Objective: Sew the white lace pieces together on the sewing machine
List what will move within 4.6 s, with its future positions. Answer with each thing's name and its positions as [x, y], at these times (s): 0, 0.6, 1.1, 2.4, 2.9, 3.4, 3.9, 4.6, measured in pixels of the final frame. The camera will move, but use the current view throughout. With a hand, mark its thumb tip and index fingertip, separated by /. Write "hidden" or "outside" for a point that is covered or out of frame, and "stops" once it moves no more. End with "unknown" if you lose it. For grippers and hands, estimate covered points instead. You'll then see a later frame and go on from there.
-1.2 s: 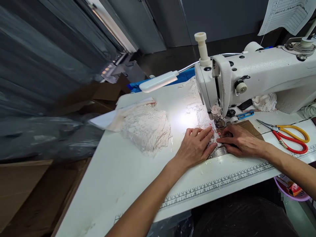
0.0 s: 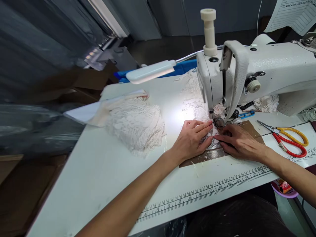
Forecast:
white lace piece: [204, 120] [202, 120] [203, 117] stops
left hand: [213, 136]/[216, 128] [212, 136]/[216, 128] [212, 136]/[215, 128] [214, 136]/[216, 135] [212, 135]/[215, 132] [213, 131]/[213, 125] [212, 135]/[213, 131] [215, 135]/[215, 135]
right hand: [221, 143]/[214, 138] [222, 143]/[212, 139] [221, 143]/[213, 138] [222, 144]/[213, 139] [221, 140]/[212, 136] [219, 136]/[212, 130] [228, 129]/[225, 131] [226, 138]/[216, 136]

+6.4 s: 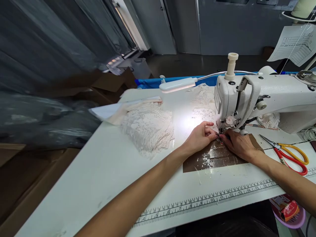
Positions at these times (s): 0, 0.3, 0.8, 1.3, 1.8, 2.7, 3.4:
blue thread snips: [224, 136] [227, 142] [251, 129] stops
left hand: [217, 135]/[214, 126] [218, 137]/[216, 129] [217, 138]/[219, 141] [219, 139]/[220, 141] [220, 140]/[219, 142] [218, 145]/[220, 142] [218, 144]/[220, 137]
right hand: [220, 135]/[224, 134] [220, 142]/[224, 139] [231, 141]/[227, 142] [227, 148]/[219, 143] [232, 137]/[226, 139] [227, 146]/[219, 141] [228, 137]/[227, 141]

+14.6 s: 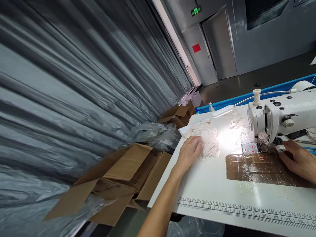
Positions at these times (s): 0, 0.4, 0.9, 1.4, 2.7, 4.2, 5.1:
white lace piece: [206, 141] [207, 142] [234, 167] [236, 165] [251, 154] [247, 152] [247, 152]
left hand: [202, 143]/[203, 139] [204, 146]/[204, 148] [232, 153]/[234, 153] [237, 157]/[236, 159] [256, 159]/[258, 150] [259, 162]/[263, 161] [258, 162]/[259, 154]
right hand: [278, 150]/[276, 152] [276, 153]/[272, 154] [278, 153]/[270, 152] [264, 168]/[258, 166] [264, 158]/[261, 156] [270, 167]/[258, 161] [270, 168]/[258, 163]

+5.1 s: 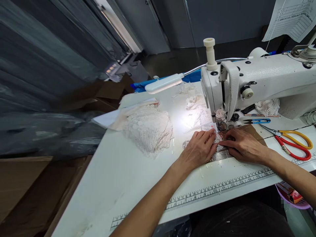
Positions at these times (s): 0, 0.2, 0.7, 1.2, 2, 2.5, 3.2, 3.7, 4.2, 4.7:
white lace piece: [206, 135] [207, 135] [206, 132] [207, 129] [207, 126] [208, 126] [208, 124] [206, 124] [206, 123] [207, 122]
right hand: [228, 146]/[218, 144] [228, 146]/[218, 144] [228, 145]/[218, 141] [228, 141]/[219, 138] [227, 143]/[221, 142] [228, 142]/[220, 141] [229, 143]/[216, 140] stops

